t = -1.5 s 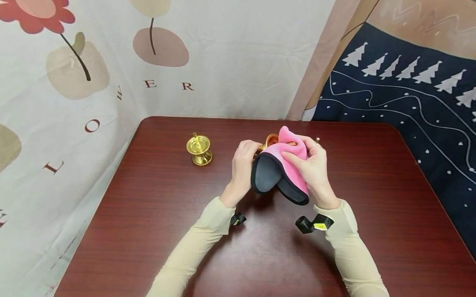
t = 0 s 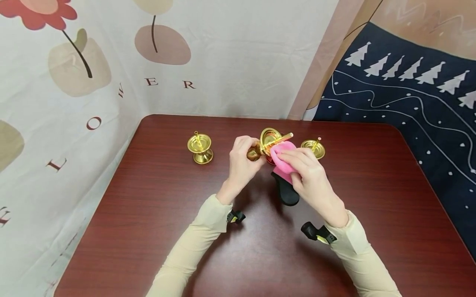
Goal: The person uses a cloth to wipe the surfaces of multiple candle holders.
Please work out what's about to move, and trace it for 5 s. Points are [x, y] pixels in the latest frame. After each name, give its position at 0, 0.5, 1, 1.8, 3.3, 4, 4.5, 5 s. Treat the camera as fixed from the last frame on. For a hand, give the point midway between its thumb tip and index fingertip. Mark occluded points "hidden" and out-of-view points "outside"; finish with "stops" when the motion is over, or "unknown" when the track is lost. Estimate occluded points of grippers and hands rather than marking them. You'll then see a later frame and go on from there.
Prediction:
pink and black cloth: [283, 166] [289, 165] [292, 153] [286, 162] [300, 158] [290, 176] [282, 165] [287, 165]
gold candle holder: [266, 146] [268, 148] [271, 148] [267, 144] [277, 161] [264, 141] [270, 136] [277, 133]
left hand: [256, 150] [258, 153] [261, 154] [258, 148] [265, 168] [255, 150] [261, 150] [264, 150]
right hand: [280, 161] [283, 160] [290, 147] [281, 154] [290, 144] [288, 157] [282, 144] [288, 141]

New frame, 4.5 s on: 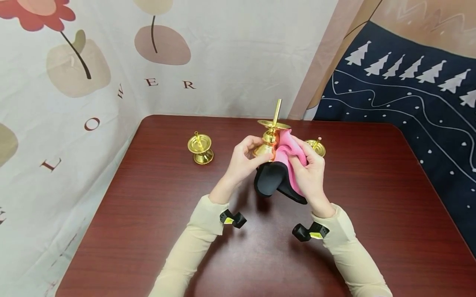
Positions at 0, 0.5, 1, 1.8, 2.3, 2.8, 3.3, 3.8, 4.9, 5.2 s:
pink and black cloth: [283, 165] [287, 165] [277, 168] [276, 165] [277, 149] [279, 151] [266, 151] [274, 149] [272, 164] [282, 167]
gold candle holder: [271, 136] [277, 133] [271, 125] [267, 122] [268, 124] [266, 124] [268, 123] [265, 136] [269, 131] [264, 130]
left hand: [261, 150] [264, 150] [255, 142] [250, 137] [252, 139] [251, 138] [252, 139] [255, 145] [253, 145] [250, 144]
right hand: [283, 144] [289, 141] [277, 152] [274, 153] [274, 138] [278, 137] [261, 148] [270, 135] [264, 152] [280, 145]

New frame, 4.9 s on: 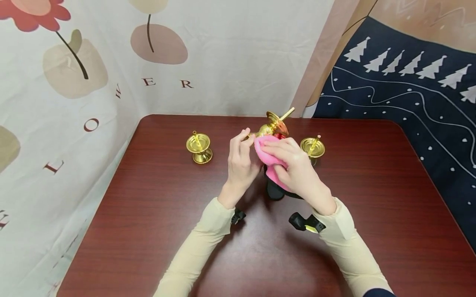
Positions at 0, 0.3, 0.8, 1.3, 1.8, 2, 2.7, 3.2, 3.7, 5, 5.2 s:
pink and black cloth: [271, 163] [281, 167] [272, 162] [277, 166] [273, 172] [277, 174] [276, 176] [273, 168] [276, 167] [269, 168] [267, 172]
gold candle holder: [268, 130] [262, 129] [264, 126] [265, 136] [266, 135] [264, 133] [262, 130] [263, 131] [260, 136] [253, 140] [251, 139]
right hand: [263, 151] [279, 144] [269, 148] [273, 145] [264, 156] [270, 155] [270, 158] [268, 150] [275, 149] [264, 152] [261, 158]

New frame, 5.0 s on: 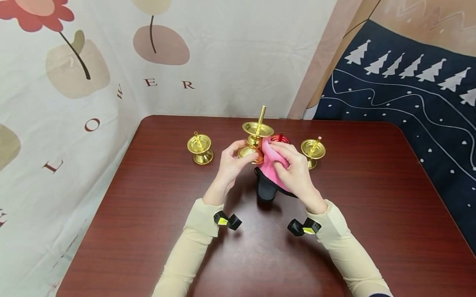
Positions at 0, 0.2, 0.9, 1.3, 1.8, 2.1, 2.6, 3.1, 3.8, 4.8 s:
pink and black cloth: [271, 168] [269, 171] [280, 176] [282, 177] [283, 178] stops
gold candle holder: [254, 140] [252, 139] [244, 140] [242, 142] [240, 145] [240, 146] [241, 146] [241, 148] [240, 148] [238, 144]
left hand: [248, 149] [247, 149] [238, 147] [236, 146] [234, 148] [235, 150] [235, 152] [235, 152] [232, 154] [191, 157]
right hand: [265, 152] [263, 158] [278, 160] [280, 161] [282, 161] [284, 160] stops

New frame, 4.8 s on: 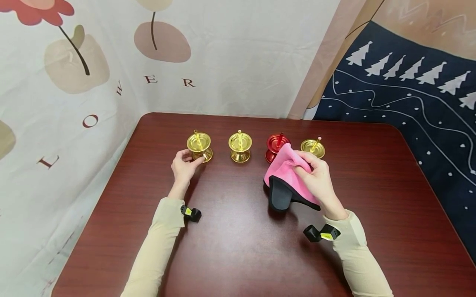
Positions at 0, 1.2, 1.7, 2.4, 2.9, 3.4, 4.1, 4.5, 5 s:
pink and black cloth: [285, 175] [287, 173] [286, 170] [274, 164] [266, 165] [269, 165] [271, 167] [273, 165] [276, 161]
gold candle holder: [199, 147] [199, 148] [211, 149] [233, 149] [246, 148] [257, 141] [258, 145] [255, 142] [255, 140]
left hand: [191, 155] [193, 152] [203, 155] [222, 156] [237, 154] [240, 150] stops
right hand: [286, 159] [291, 156] [291, 152] [279, 144] [269, 143] [268, 143] [272, 146] [278, 144] [281, 140]

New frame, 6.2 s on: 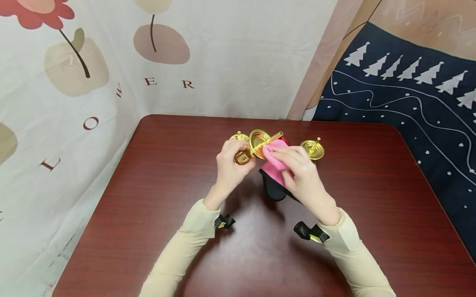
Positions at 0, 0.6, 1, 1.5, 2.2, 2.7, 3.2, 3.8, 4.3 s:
pink and black cloth: [274, 167] [278, 168] [281, 161] [272, 166] [288, 158] [292, 169] [270, 162] [282, 171] [275, 171]
gold candle holder: [254, 148] [253, 150] [255, 151] [254, 147] [266, 165] [259, 153] [258, 149] [255, 145] [261, 142]
left hand: [245, 153] [246, 158] [247, 160] [247, 156] [254, 172] [251, 161] [249, 152] [247, 152] [253, 152]
right hand: [270, 158] [273, 158] [274, 151] [264, 160] [279, 147] [282, 155] [266, 144] [277, 152] [275, 146]

